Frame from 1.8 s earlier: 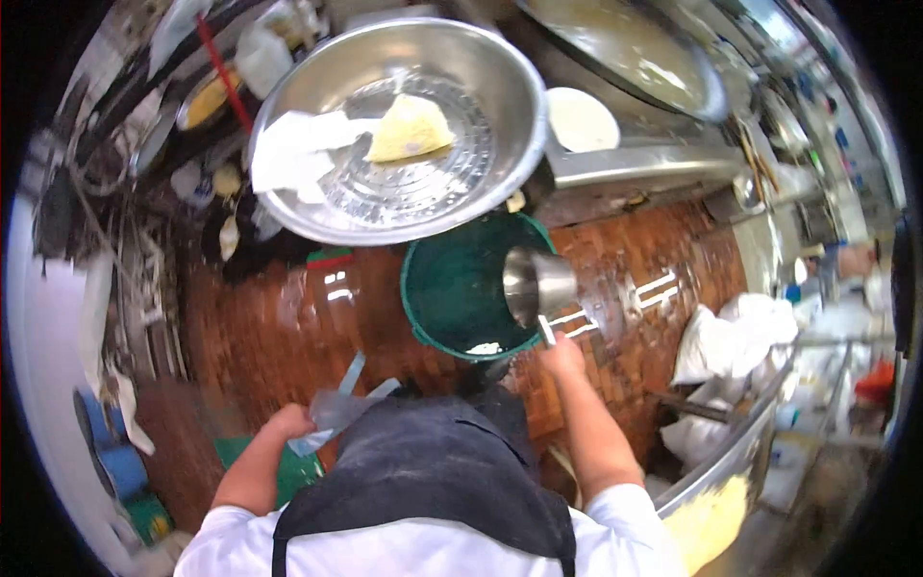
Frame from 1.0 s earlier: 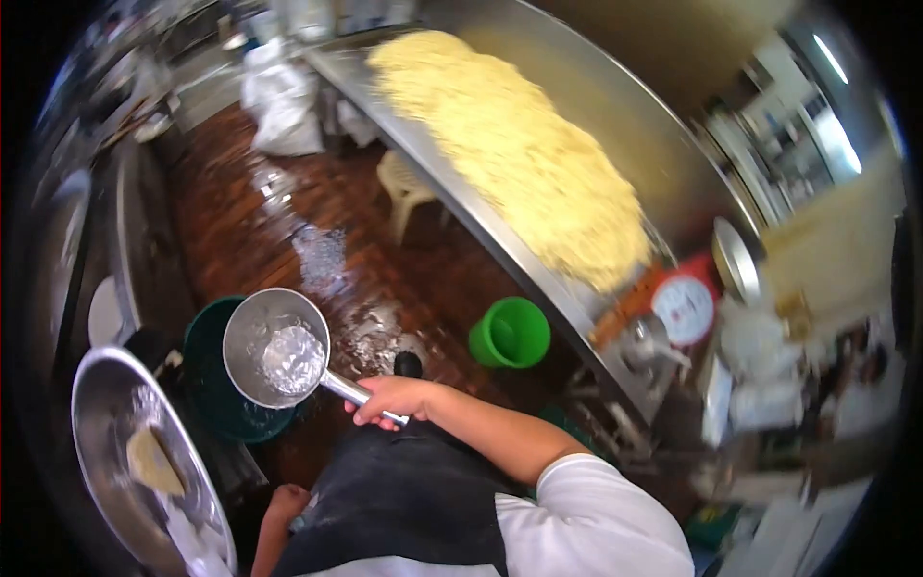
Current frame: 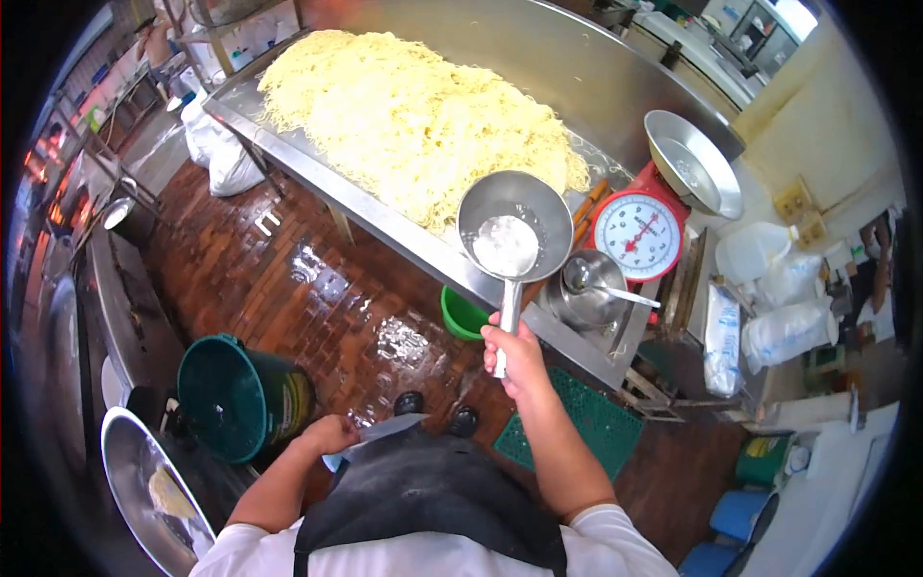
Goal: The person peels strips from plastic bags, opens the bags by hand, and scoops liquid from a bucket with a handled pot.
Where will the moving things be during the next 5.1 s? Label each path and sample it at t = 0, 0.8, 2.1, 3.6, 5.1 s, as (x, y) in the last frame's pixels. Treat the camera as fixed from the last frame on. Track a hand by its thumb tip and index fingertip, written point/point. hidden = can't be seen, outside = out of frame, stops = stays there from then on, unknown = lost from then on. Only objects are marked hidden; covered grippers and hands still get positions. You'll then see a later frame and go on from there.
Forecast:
steel pot with long handle: (515, 228) (534, 240) stops
light blue label backing strip: (335, 460) (310, 429) hidden hidden (751, 428)
clear plastic bag: (387, 428) (344, 395) (735, 507) (789, 427) (792, 421)
left hand: (357, 439)/(352, 438) (348, 391)/(350, 391) (706, 480)/(728, 453) (760, 421)/(756, 414) (773, 414)/(765, 417)
right hand: (486, 331)/(494, 323) (535, 251)/(539, 247) (712, 484)/(711, 458) (782, 406)/(782, 403) (781, 412)/(784, 403)

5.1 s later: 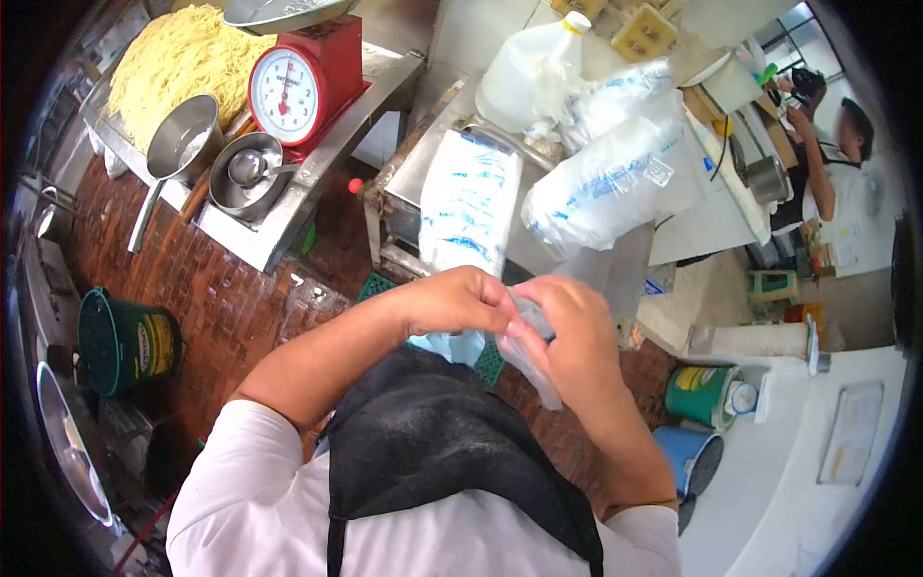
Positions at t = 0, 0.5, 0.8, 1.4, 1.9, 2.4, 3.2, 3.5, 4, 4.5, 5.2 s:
light blue label backing strip: (450, 346) (468, 333) (488, 341) (525, 349) (589, 252) (556, 264) (521, 276) (518, 296) (510, 288) (481, 294) (495, 274)
clear plastic bag: (531, 346) (559, 309) (581, 332) (677, 355) (678, 194) (628, 181) (614, 184) stops
bundle of nested plastic bags with blue print: (603, 188) (603, 188) (603, 188) (603, 188) (622, 186) (608, 189) stops
small printed sticker label: hidden hidden hidden hidden hidden hidden (521, 290) (529, 286) (517, 315) (488, 316) (494, 307)
left hand: (517, 326)/(513, 330) (502, 280)/(505, 291) (534, 292)/(530, 298) (562, 359)/(574, 354) (589, 143)/(596, 155) (557, 182)/(563, 198) (546, 205)/(535, 210) (511, 233)/(505, 233) (498, 274)/(488, 260) (476, 270)/(490, 287) (501, 277)/(504, 292)
right hand: (527, 322)/(526, 300) (620, 310)/(621, 303) (575, 342)/(600, 312) (717, 283)/(689, 281) (660, 171)/(659, 164) (607, 212)/(609, 194) (558, 296)/(559, 292) (539, 295)/(541, 292) (532, 304)/(528, 301) (506, 313)/(512, 296) (517, 305)/(521, 289)

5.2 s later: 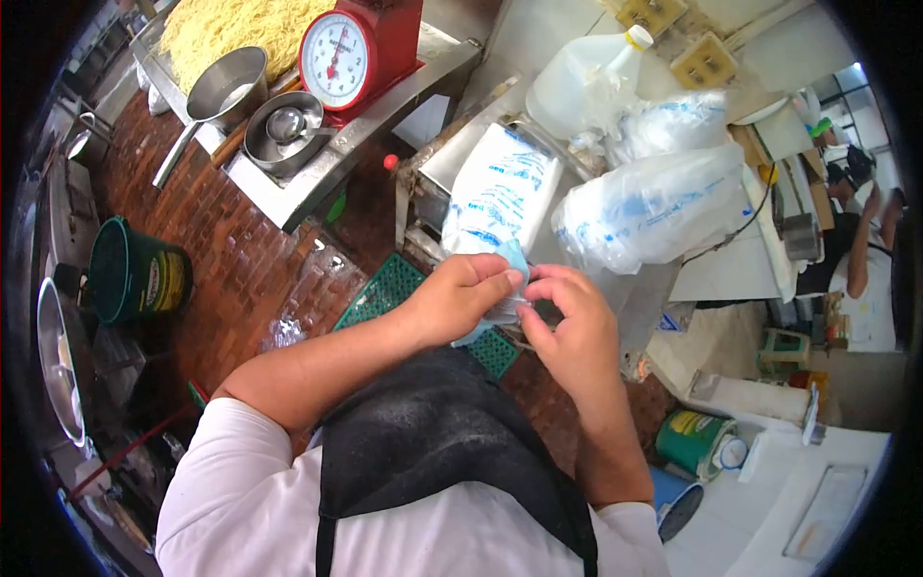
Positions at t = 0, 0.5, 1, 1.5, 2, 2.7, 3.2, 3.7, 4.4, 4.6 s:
light blue label backing strip: (512, 274) (504, 282) (516, 284) (514, 292) (538, 326) (531, 294) (537, 262) (590, 201) (373, 293) (355, 305)
bundle of nested plastic bags with blue print: (645, 209) (645, 209) (645, 209) (645, 209) (645, 209) (645, 209) (645, 209) (664, 208) (617, 192) (617, 192)
small printed sticker label: (505, 307) (506, 310) (514, 320) (512, 308) (535, 308) (594, 278) (677, 204) (677, 206) (666, 209) (666, 209)
left hand: (517, 278)/(518, 295) (513, 276)/(522, 280) (516, 286)/(526, 281) (516, 264)/(522, 274) (534, 259)/(552, 265) (527, 232)/(535, 243) (549, 241)/(558, 225) (673, 214)/(670, 154) (326, 206)/(347, 170) (365, 242)/(389, 220)
right hand: (529, 311)/(535, 295) (526, 312)/(529, 286) (537, 317)/(538, 297) (534, 304)/(532, 294) (553, 305)/(549, 294) (604, 285)/(611, 280) (685, 208)/(694, 210) (687, 219)/(691, 228) (490, 282)/(493, 276) (487, 274)/(491, 265)

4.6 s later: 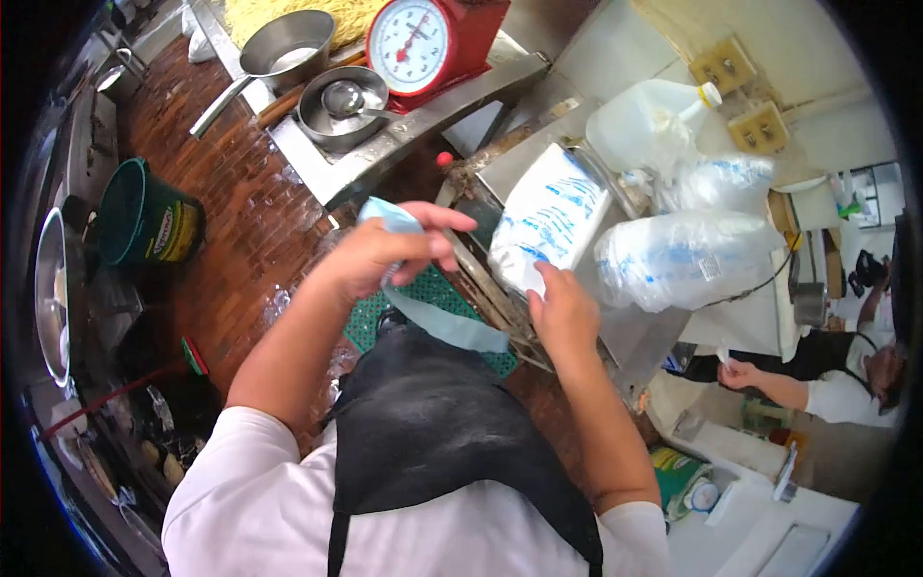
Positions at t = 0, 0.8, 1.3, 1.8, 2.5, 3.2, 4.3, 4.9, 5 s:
light blue label backing strip: (418, 309) (443, 240) (396, 271) (428, 268) (447, 307) (459, 296) (493, 359) (595, 347) (586, 394)
clear plastic bag: (531, 274) (549, 263) (537, 296) (527, 294) (540, 283) (547, 300) (610, 370) (659, 415) (690, 417)
left hand: (445, 248)/(465, 227) (485, 276)/(487, 270) (428, 208)/(433, 216) (468, 182)/(471, 197) (450, 180)/(460, 198) (469, 191)/(474, 200) (559, 283)/(557, 291) (609, 343)/(639, 354) (607, 366)/(619, 365)
right hand: (535, 293)/(539, 285) (663, 220)/(652, 223) (694, 212)/(687, 213) (622, 342)/(623, 306) (593, 341)/(537, 323) (568, 360)/(554, 354) (679, 347)/(683, 345) (674, 434)/(656, 427) (753, 395)/(741, 373)

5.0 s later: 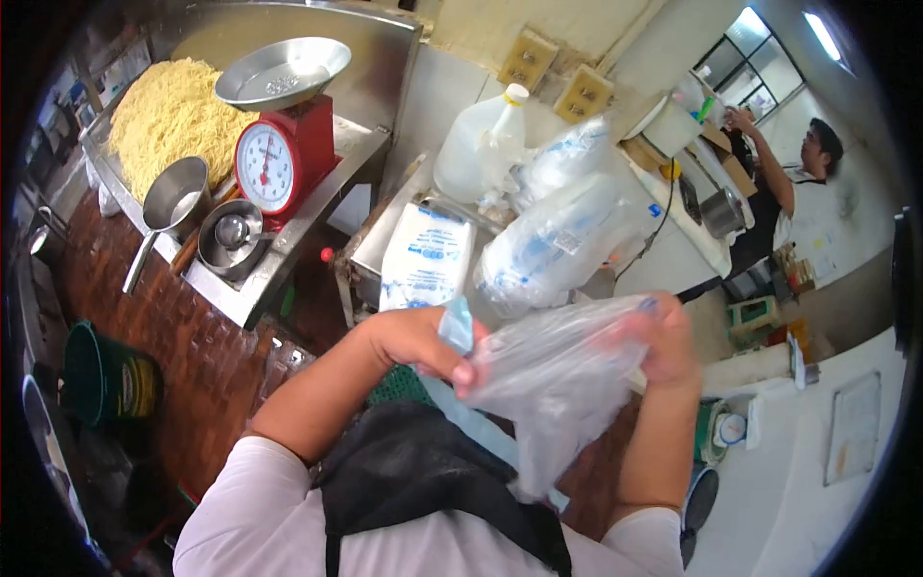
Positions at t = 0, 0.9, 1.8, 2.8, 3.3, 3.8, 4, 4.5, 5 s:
light blue label backing strip: (456, 397) (528, 334) (457, 354) (439, 335) (405, 326) (433, 325) (430, 325) (422, 303) (438, 332)
clear plastic bag: (562, 378) (594, 238) (579, 238) (538, 248) stops
bundle of nested plastic bags with blue print: (549, 247) (562, 263) (561, 253) (537, 250) stops
small printed sticker label: hidden hidden hidden (427, 272) (416, 296) (429, 298) (428, 307) (422, 303) (438, 307)
left hand: (457, 367)/(482, 363) (519, 224)/(522, 236) (528, 248)/(505, 221) (439, 241)/(487, 235) (430, 241)/(486, 243) (414, 267)/(435, 273) (419, 278)/(425, 275) (424, 276)/(415, 283) (421, 278)/(432, 282)
right hand: (631, 329)/(608, 316) (563, 257)/(571, 230) (660, 238)/(650, 225) (511, 331)/(507, 314) (411, 335)/(412, 323) (440, 332)/(448, 329) (441, 329)/(449, 324) (435, 319)/(440, 296) (442, 309)/(440, 291)

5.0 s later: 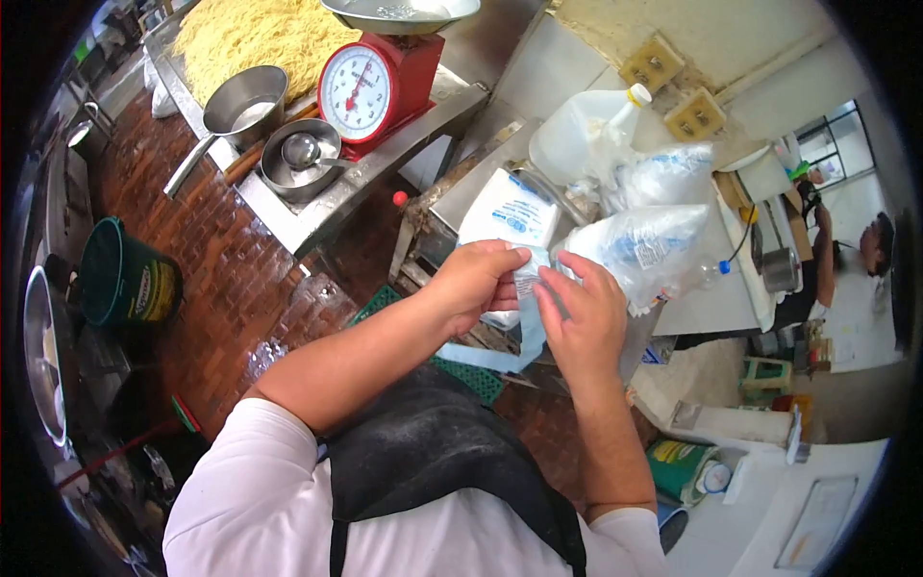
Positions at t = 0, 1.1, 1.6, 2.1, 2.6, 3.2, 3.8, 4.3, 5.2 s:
light blue label backing strip: (529, 314) (538, 322) (611, 315) (610, 313) (591, 305) (590, 304) (588, 298) (585, 306) (572, 281)
clear plastic bag: (637, 251) (637, 251) (655, 255) (655, 251) (656, 250) (660, 251) (659, 247) (660, 246) (627, 250)
bundle of nested plastic bags with blue print: (635, 252) (635, 252) (653, 255) (654, 251) (655, 250) (659, 251) (659, 247) (659, 246) (625, 252)
small printed sticker label: (537, 288) (657, 247) (670, 254) (672, 247) (669, 247) (672, 247) (663, 248) (662, 248) (652, 244)
left hand: (524, 254)/(532, 260) (616, 245)/(601, 218) (655, 245)/(657, 211) (646, 259)/(642, 208) (646, 246)/(641, 214) (638, 248)/(644, 214) (643, 246)/(638, 215) (638, 250)/(632, 213) (471, 313)/(496, 293)
right hand: (543, 293)/(548, 274) (673, 248)/(679, 247) (680, 256)/(689, 258) (683, 256)/(684, 255) (684, 256)/(684, 256) (662, 268)/(698, 256) (642, 270)/(695, 255) (640, 270)/(679, 249) (630, 290)/(634, 279)

